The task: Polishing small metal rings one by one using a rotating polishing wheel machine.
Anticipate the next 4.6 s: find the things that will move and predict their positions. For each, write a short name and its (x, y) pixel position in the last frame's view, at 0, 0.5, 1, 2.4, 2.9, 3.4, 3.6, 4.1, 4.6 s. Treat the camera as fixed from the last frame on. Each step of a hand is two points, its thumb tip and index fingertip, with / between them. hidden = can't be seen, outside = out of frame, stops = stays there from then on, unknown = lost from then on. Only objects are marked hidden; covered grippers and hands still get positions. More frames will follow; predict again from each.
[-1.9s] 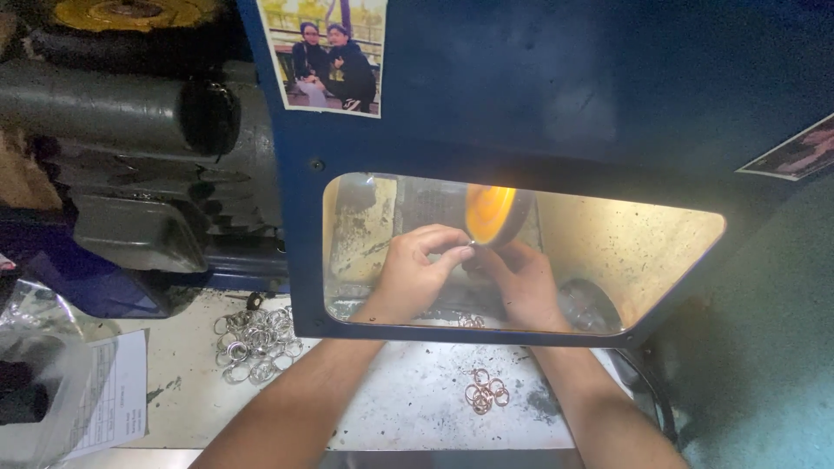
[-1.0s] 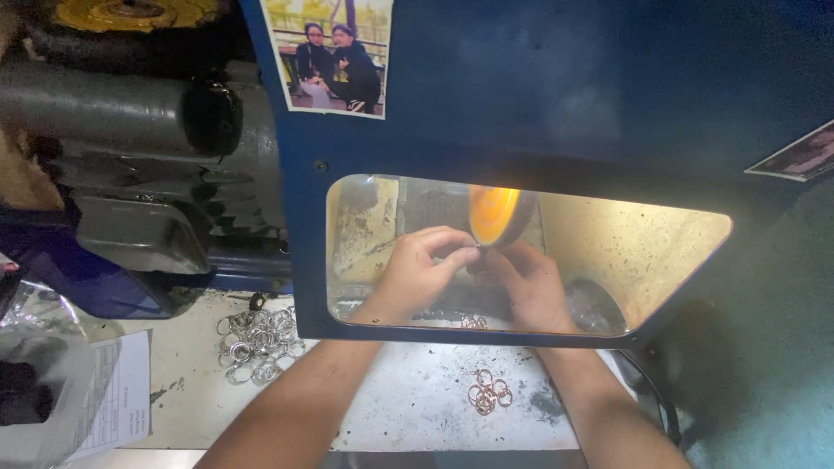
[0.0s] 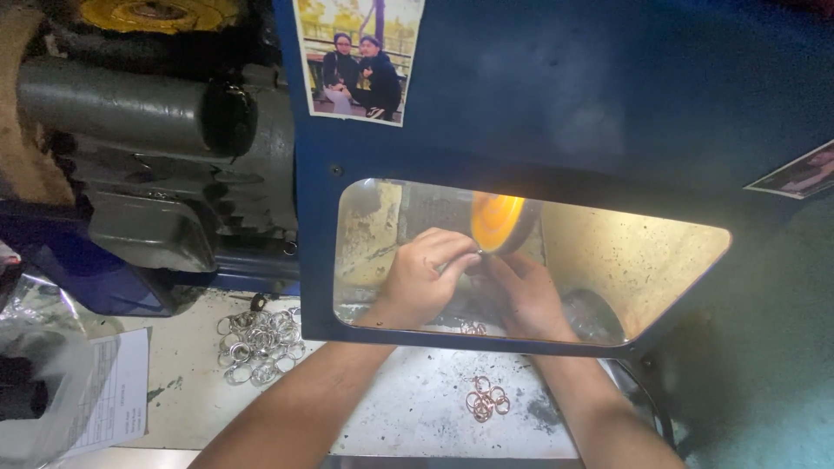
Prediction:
small metal ring: (480, 253) (478, 249) (486, 265) (493, 260) (501, 262) (491, 263) (493, 263) (492, 262) (480, 289)
left hand: (475, 255)/(481, 251) (474, 251)/(478, 242) (482, 268)/(481, 257) (483, 268)/(490, 263) (490, 270)/(497, 266) (486, 273)/(488, 270) (488, 274)/(489, 268) (489, 273)/(490, 268) (477, 265)/(475, 277)
right hand: (482, 253)/(478, 250) (478, 254)/(474, 254) (488, 270)/(494, 270) (494, 264)/(496, 262) (494, 271)/(498, 263) (495, 270)/(494, 265) (495, 272)/(493, 267) (497, 269)/(494, 265) (485, 301)/(485, 290)

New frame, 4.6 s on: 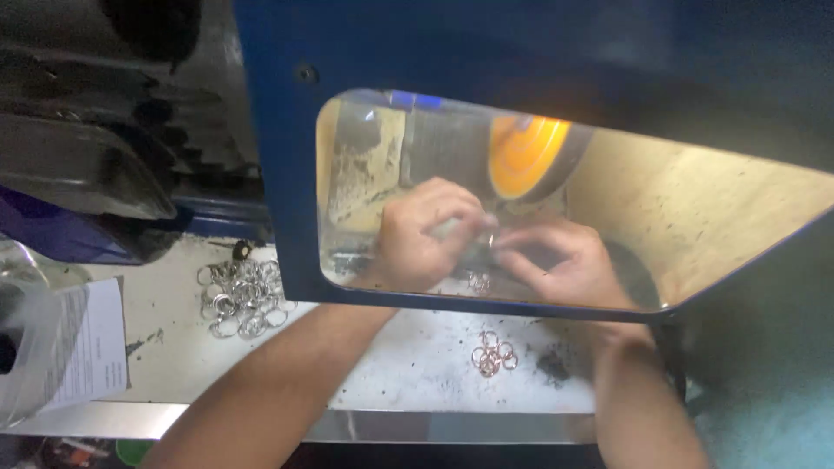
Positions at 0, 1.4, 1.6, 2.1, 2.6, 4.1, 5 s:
small metal ring: hidden (503, 265) (509, 219) (505, 232) stops
left hand: (492, 216)/(488, 230) (487, 211)/(487, 215) (504, 241)/(506, 222) (496, 227)/(504, 223) (498, 232)/(507, 229) (498, 232)/(509, 227) (493, 230)/(503, 224)
right hand: (496, 255)/(498, 243) (504, 271)/(503, 252) (503, 225)/(513, 202) (501, 243)/(508, 229) (506, 236)/(507, 224) (507, 242)/(508, 235) (514, 226)/(518, 214)

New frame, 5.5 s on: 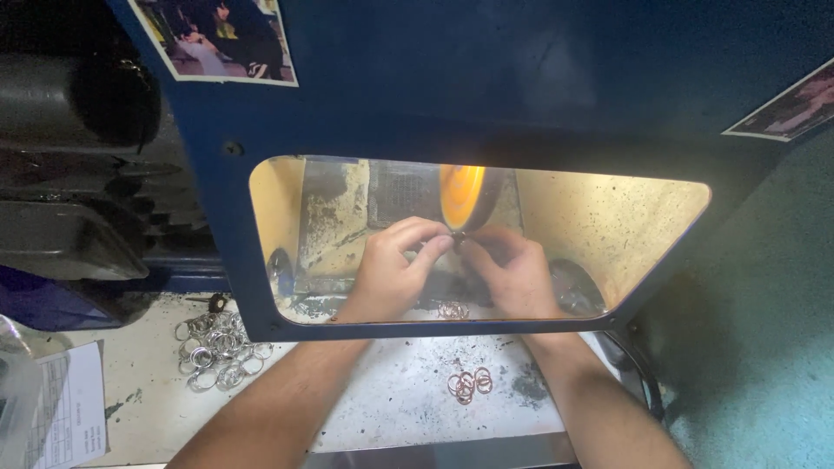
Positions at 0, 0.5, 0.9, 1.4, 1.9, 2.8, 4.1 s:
left hand: (448, 239)/(455, 237) (446, 233)/(450, 232) (453, 240)/(452, 235) (451, 233)/(453, 231) (447, 231)/(449, 222) (449, 246)/(454, 238) (447, 233)/(451, 229)
right hand: (455, 242)/(458, 237) (451, 236)/(451, 233) (449, 243)/(447, 239) (442, 230)/(446, 231) (445, 233)/(449, 229) (460, 246)/(462, 242) (450, 235)/(453, 235)

